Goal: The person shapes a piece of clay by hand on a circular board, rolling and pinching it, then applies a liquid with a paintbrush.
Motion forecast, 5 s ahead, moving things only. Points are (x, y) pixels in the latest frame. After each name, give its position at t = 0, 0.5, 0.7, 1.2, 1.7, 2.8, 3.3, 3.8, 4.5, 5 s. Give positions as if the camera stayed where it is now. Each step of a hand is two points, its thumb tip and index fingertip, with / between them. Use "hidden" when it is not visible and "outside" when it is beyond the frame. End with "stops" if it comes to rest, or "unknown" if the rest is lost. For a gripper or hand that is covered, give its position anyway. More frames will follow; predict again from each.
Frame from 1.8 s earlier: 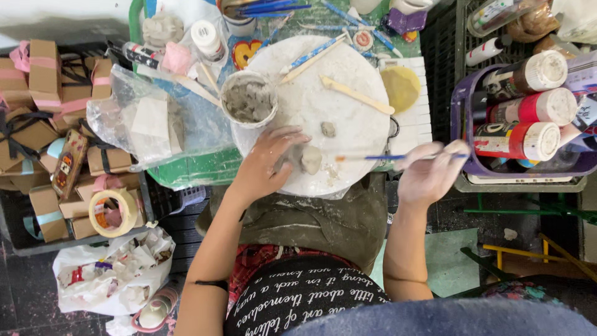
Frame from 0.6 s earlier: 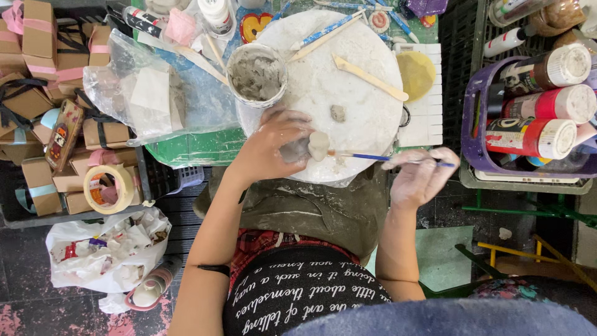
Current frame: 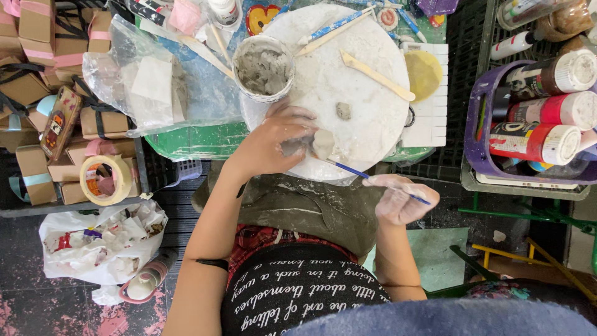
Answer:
small grey clay figure: (323, 144) (322, 142) (324, 142) (324, 141) (324, 142) (331, 110) (329, 114) (325, 112) stops
thin dark blue paintbrush: (375, 179) (373, 182) (361, 181) (363, 177) (376, 180) (402, 157) (402, 159) (398, 163) (388, 164) (391, 170)
left hand: (301, 153)/(315, 136) (302, 153)/(315, 134) (304, 154)/(314, 136) (305, 152)/(315, 134) (314, 162)/(316, 137) (322, 109)/(342, 109) (321, 113)/(340, 117) (314, 109)/(335, 105) (314, 107)/(334, 101) (317, 110)/(336, 109)
right hand: (401, 190)/(412, 183) (404, 193)/(413, 188) (385, 194)/(394, 187) (389, 191)/(397, 183) (407, 184)/(420, 179) (433, 161)/(441, 156) (432, 167)/(439, 160) (427, 172)/(437, 167) (410, 171)/(420, 167) (414, 181)/(423, 176)

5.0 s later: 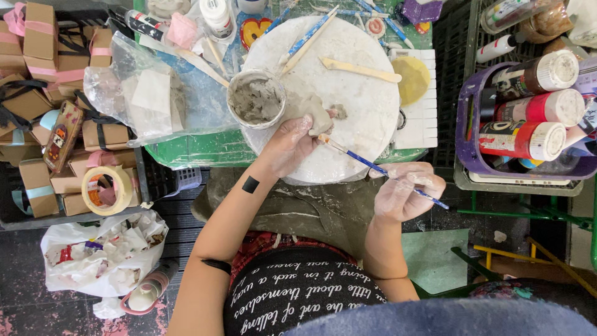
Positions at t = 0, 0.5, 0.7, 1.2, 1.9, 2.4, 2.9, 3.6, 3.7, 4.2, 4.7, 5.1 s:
thin dark blue paintbrush: (382, 172) (379, 177) (372, 176) (379, 180) (390, 158) (387, 155) (389, 162) (386, 160) (385, 166) (377, 170) (386, 167) (386, 166)
left hand: (308, 116)/(327, 115) (310, 118)/(327, 118) (311, 120)/(326, 121) (309, 119)/(325, 121) (308, 118)/(326, 120) (309, 121)/(329, 118) (318, 137)/(329, 126) (309, 121)/(327, 123) (309, 121)/(328, 122) (310, 121)/(325, 125) (306, 121)/(325, 114) (305, 120)/(321, 109)
right hand: (403, 181)/(413, 176) (398, 191)/(409, 184) (387, 191)/(401, 185) (400, 191)/(415, 186) (419, 166)/(432, 158) (418, 156)/(429, 147) (419, 162)/(428, 151) (409, 166)/(418, 159) (408, 171)/(416, 164) (398, 183)/(407, 175) (406, 180)/(414, 173) (416, 173)/(421, 165)

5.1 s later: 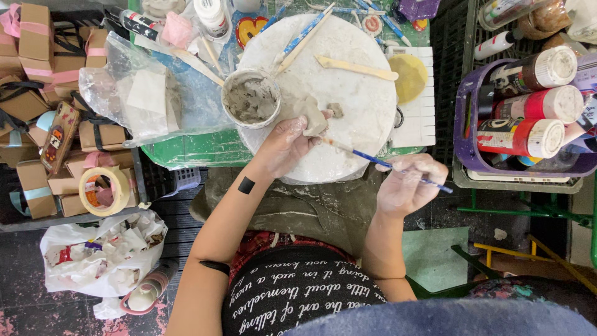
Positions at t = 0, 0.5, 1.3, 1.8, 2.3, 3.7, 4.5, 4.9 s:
small grey clay figure: (312, 117) (309, 118) (315, 127) (299, 126) (309, 127) (310, 131) (314, 134) (317, 130)
thin dark blue paintbrush: (383, 164) (368, 139) (361, 112) stops
left hand: (301, 119)/(318, 107) (297, 117)/(318, 109) (306, 131)/(320, 136) (294, 134)/(308, 136) (301, 134)/(314, 135) (308, 146)/(320, 141) (312, 150)/(323, 145) (314, 143)/(325, 138)
right hand: (413, 172)/(418, 163) (373, 116)/(391, 84) (378, 101)/(391, 74) (442, 89)/(464, 63) (394, 103)/(398, 80) (402, 86)/(416, 67) (416, 88)/(429, 72) (441, 100)/(462, 86)

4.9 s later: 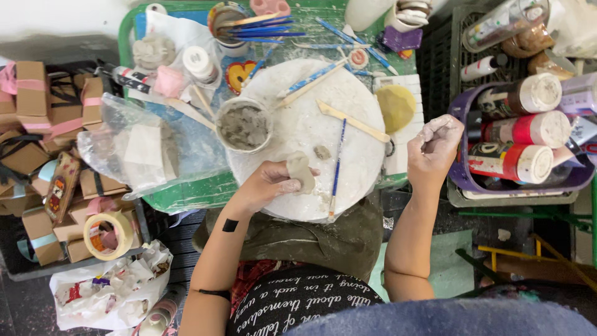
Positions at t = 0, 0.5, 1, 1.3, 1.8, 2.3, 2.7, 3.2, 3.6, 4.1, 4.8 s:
small grey clay figure: (300, 173) (320, 175) (309, 145) (317, 146) (319, 146) (318, 142) (318, 135) (316, 152) (325, 159) stops
blue sculpting tool with white tips: (332, 47) (332, 47) (332, 47) (332, 47) (332, 47) (342, 30) (410, 36) (433, 196) (397, 169) (395, 171) (391, 178)
left hand: (298, 186)/(308, 179) (324, 188)/(327, 179) (316, 160)/(317, 150) (325, 162)/(323, 146) (329, 163)/(326, 149) (326, 161)/(327, 148) (320, 146)/(328, 146) (301, 146)/(331, 150) (310, 155)/(330, 164) (308, 158)/(325, 171) (307, 155)/(318, 166)
right hand: (418, 135)/(436, 122) (437, 133)/(454, 123) (391, 87)/(394, 74) (350, 79)/(354, 60) (343, 71)/(351, 50) (342, 37)/(345, 28) (396, 33)/(406, 26) (409, 181)/(402, 173) (381, 168)/(381, 164) (374, 171)/(375, 167) (374, 176)/(373, 170)

